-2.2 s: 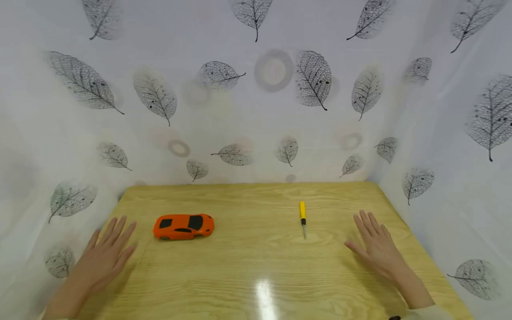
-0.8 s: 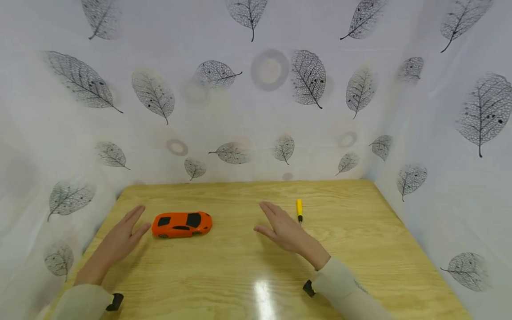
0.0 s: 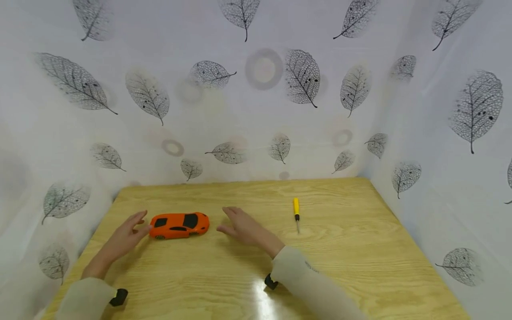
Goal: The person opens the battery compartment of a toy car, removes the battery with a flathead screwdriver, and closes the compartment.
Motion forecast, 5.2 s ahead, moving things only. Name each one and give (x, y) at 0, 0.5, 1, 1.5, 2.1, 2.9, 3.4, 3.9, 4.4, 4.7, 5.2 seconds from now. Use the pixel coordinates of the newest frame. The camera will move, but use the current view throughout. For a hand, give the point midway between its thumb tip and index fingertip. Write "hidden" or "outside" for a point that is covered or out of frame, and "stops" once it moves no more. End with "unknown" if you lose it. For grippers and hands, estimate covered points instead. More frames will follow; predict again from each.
orange toy car: (179, 226) (179, 226) (181, 225) (188, 224) (199, 224) (215, 222) (224, 221) (236, 221) (245, 219) (249, 219) (252, 218)
left hand: (149, 219) (151, 223) (157, 223) (165, 223) (176, 222) (192, 220) (201, 220) (214, 220) (223, 219) (228, 218) (232, 218)
right hand: (220, 217) (213, 220) (211, 221) (210, 223) (219, 223) (234, 223) (242, 222) (255, 222) (264, 219) (268, 219) (271, 220)

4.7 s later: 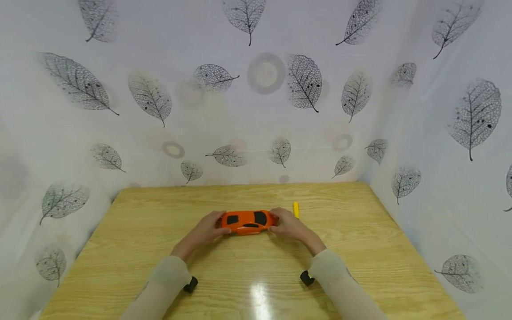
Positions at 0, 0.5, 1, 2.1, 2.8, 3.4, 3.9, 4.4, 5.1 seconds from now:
orange toy car: (249, 222) (252, 221) (253, 222) (255, 223) (255, 230) (255, 235) (255, 238) (255, 243) (256, 251)
left hand: (228, 221) (232, 220) (233, 219) (235, 222) (235, 228) (235, 234) (235, 238) (236, 243) (236, 252)
right hand: (268, 222) (271, 224) (271, 224) (273, 226) (273, 233) (274, 238) (275, 240) (276, 246) (277, 255)

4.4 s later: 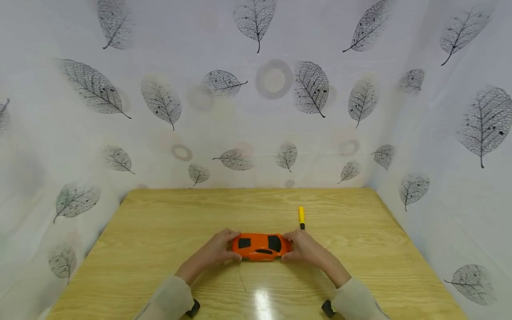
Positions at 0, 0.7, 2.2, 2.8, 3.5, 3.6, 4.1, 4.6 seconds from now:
orange toy car: (261, 246) (261, 255) (262, 258) (262, 254) (261, 249) (260, 249) (261, 242) (260, 237)
left hand: (242, 246) (242, 255) (243, 259) (243, 253) (240, 246) (240, 245) (240, 237) (239, 231)
right hand: (281, 250) (283, 259) (283, 261) (283, 256) (282, 251) (282, 251) (285, 243) (286, 236)

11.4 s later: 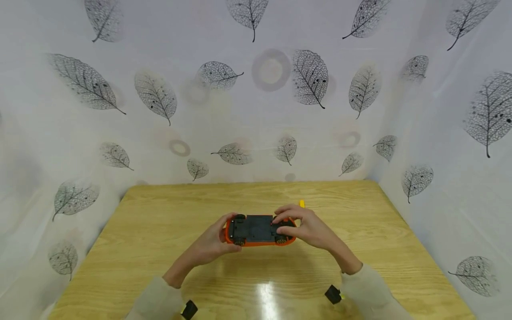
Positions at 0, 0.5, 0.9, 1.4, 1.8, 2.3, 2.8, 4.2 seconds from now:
black battery cover: (259, 228) (260, 230) (260, 232) (259, 232) (259, 233) (261, 229) (261, 227) (280, 207)
right hand: (276, 228) (274, 234) (272, 237) (272, 238) (270, 238) (270, 226) (268, 225) (287, 208)

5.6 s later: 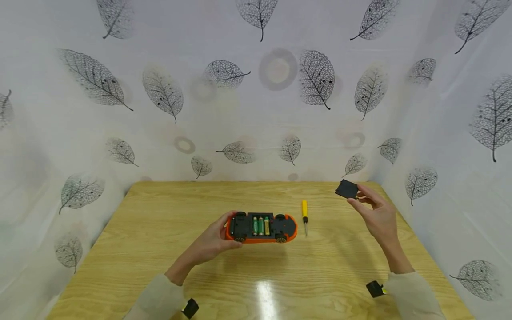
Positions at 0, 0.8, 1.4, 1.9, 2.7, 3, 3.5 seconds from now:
black battery cover: (347, 189) (357, 195) (353, 202) (351, 206) (349, 213) stops
right hand: (355, 194) (364, 198) (360, 205) (356, 208) (353, 216) stops

